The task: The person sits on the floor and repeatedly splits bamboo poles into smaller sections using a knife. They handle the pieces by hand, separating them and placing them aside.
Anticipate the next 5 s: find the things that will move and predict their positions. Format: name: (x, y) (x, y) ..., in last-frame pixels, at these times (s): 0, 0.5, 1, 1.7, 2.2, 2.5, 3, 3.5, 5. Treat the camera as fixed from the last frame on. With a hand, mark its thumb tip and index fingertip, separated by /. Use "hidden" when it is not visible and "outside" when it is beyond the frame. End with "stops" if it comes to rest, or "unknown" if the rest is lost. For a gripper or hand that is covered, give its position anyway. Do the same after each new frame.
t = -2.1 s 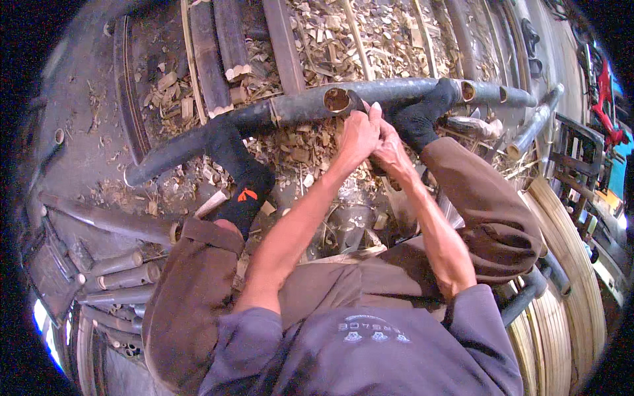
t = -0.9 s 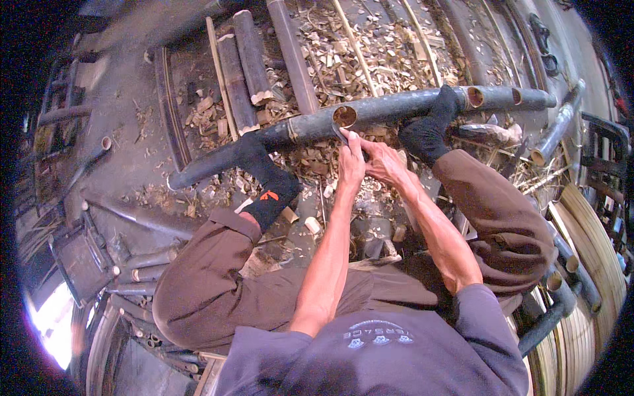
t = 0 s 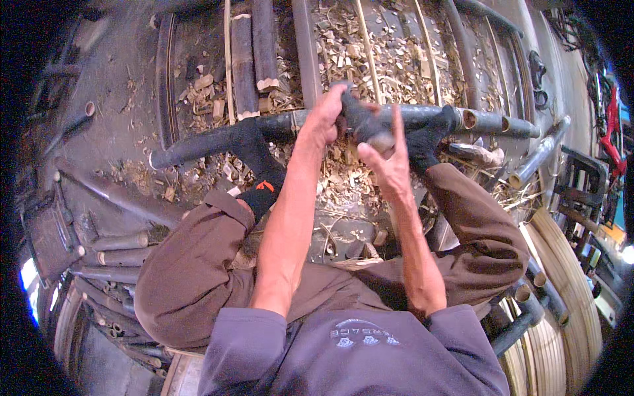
curved carving knife with black handle: (363, 121) (378, 71) (340, 88) (385, 118) (315, 93) (330, 96) (297, 119) (376, 98) (383, 120)
left hand: (348, 87)/(362, 99) (320, 44)/(338, 53) (310, 49)/(313, 50) (423, 93)/(422, 95) (296, 65)/(301, 63) (328, 61)/(329, 57) (279, 104)/(288, 99) (400, 74)/(407, 68) (416, 88)/(407, 85)
right hand: (356, 142)/(383, 108) (387, 37)/(366, 51) (324, 57)/(317, 63) (408, 98)/(403, 92) (303, 81)/(305, 71) (331, 70)/(327, 66) (288, 114)/(287, 102) (394, 72)/(392, 67) (397, 94)/(411, 98)

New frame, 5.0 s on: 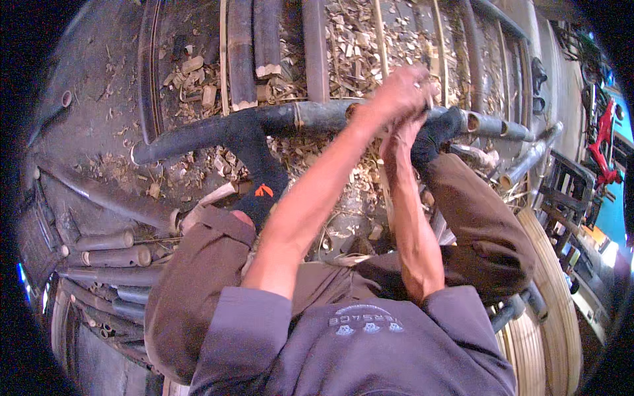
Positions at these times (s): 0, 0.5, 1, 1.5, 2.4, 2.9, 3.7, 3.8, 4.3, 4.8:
curved carving knife with black handle: (391, 117) (369, 160) (345, 150) (385, 120) (388, 118) (345, 145) (317, 131) (326, 125) (322, 132) (377, 137)
left hand: (432, 89)/(421, 84) (377, 138)/(365, 135) (367, 143)/(348, 137) (374, 101)/(393, 116) (370, 95)/(375, 106) (357, 128)/(330, 134) (351, 117)/(328, 118) (348, 115)/(324, 118) (336, 118)/(311, 123) (371, 114)/(368, 129)
right hand: (409, 92)/(418, 94) (352, 169)/(381, 141) (328, 148)/(360, 130) (383, 131)/(380, 116) (380, 127)/(371, 107) (333, 143)/(339, 120) (322, 118)/(327, 106) (315, 117)/(320, 107) (326, 118)/(318, 105) (366, 142)/(366, 120)

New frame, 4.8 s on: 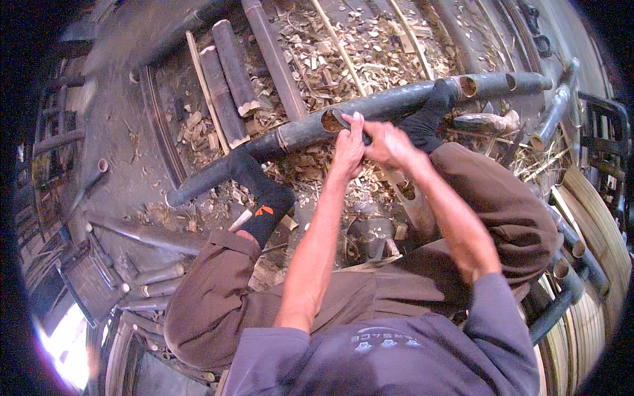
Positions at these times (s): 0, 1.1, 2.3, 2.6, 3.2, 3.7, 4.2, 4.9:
curved carving knife with black handle: (363, 136) (336, 191) (341, 211) stops
short dark bamboo tube with notched end: (236, 67) (236, 67) (228, 81) (255, 90) (301, 88) (308, 90) (306, 83) (287, 90)
worn wooden club mallet: (486, 123) (486, 123) (486, 123) (497, 115) (587, 126) (268, 73) outside (468, 126)
left hand: (353, 115)/(362, 130) (267, 101)/(241, 100) (179, 63)/(188, 63) (241, 72)/(217, 68) (334, 89)/(284, 70) (342, 90)/(284, 67) (339, 89)/(286, 63) (322, 105)/(302, 96)
right hand: (355, 143)/(353, 122) (335, 200)/(341, 170) (465, 117)/(474, 108) (471, 114)/(481, 104) (568, 140)/(579, 127) (377, 119)/(330, 3) (467, 86)/outside (533, 149)/(528, 147)

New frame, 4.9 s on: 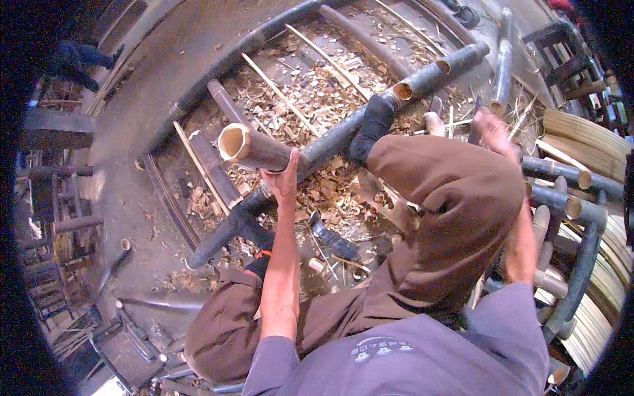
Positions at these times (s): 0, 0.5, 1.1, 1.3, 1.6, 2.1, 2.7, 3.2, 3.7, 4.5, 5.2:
curved carving knife with black handle: (333, 239) (333, 239) (333, 237) (330, 232) (330, 182) (322, 185) (335, 165) (323, 166) (300, 193) (323, 148) (280, 100)
short dark bamboo tube with notched end: (263, 152) (246, 179) (224, 153) (227, 141) (238, 142) stops
left hand: (288, 156)/(274, 153) (294, 157)/(275, 153) (223, 145)/(211, 152) (239, 135)/(233, 138) (319, 154)/(332, 167) (332, 171)/(328, 184) (333, 149)/(341, 168) (307, 156)/(325, 159) (303, 171)/(297, 188) (304, 144)/(324, 146) (232, 139)/(253, 129)
right hand: (480, 113)/(478, 114) (212, 124)/(207, 114) (343, 256)/(326, 228) (339, 247)/(331, 211) (322, 186)/(341, 154) (318, 191)/(325, 174) (328, 175)/(322, 154) (325, 176)/(316, 161) (285, 195)/(297, 169) (327, 161)/(320, 150) (276, 69)/(272, 91)

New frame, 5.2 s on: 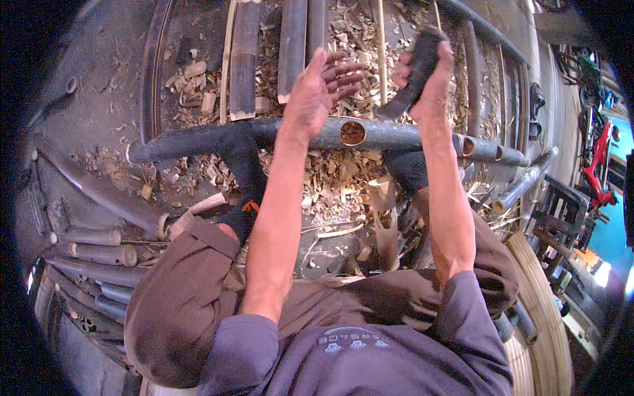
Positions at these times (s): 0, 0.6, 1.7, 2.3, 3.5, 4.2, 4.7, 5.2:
curved carving knife with black handle: (418, 73) (351, 94) (358, 103) (327, 102) (314, 124) (382, 177) (363, 175) (385, 138)
left hand: (326, 50)/(350, 61) (334, 47)/(337, 47) (357, 50)/(359, 51) (296, 80)/(305, 76) (284, 111)/(278, 111) (406, 174)/(372, 159) (380, 155)/(361, 167) (372, 118)/(373, 134)
right hand: (443, 46)/(410, 52) (348, 55)/(337, 63) (362, 64)/(357, 61) (304, 90)/(306, 80) (300, 111)/(294, 97) (363, 174)/(399, 153) (357, 167)/(372, 143) (377, 147)/(370, 127)

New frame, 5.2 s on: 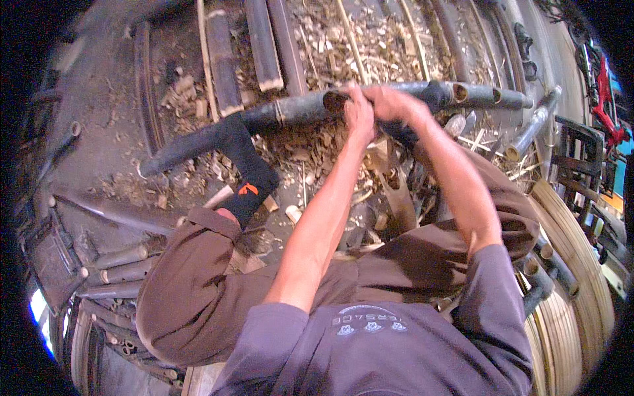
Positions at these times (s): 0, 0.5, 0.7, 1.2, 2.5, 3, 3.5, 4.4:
curved carving knife with black handle: (365, 99) (307, 127) (298, 112) (319, 175) (336, 196) stops
short dark bamboo tube with notched end: (263, 42) (263, 42) (263, 42) (261, 38) (283, 50) (298, 57) (318, 64) (338, 77)
worn wooden club mallet: (454, 126) (454, 126) (454, 126) (454, 126) (454, 126) (514, 136) (601, 166) outside
left hand: (348, 84)/(357, 102) (316, 105)/(297, 117) (274, 69)/(260, 75) (267, 62)/(269, 66) (265, 15)/(237, 16) (275, 33)/(251, 23) (324, 61)/(298, 39) (351, 81)/(323, 52)
right hand: (360, 110)/(349, 94) (293, 113)/(324, 99) (299, 94)/(330, 94) (314, 192)/(317, 160) (460, 166)/(465, 167) (461, 162)/(467, 163) (596, 176)/(595, 159) unknown

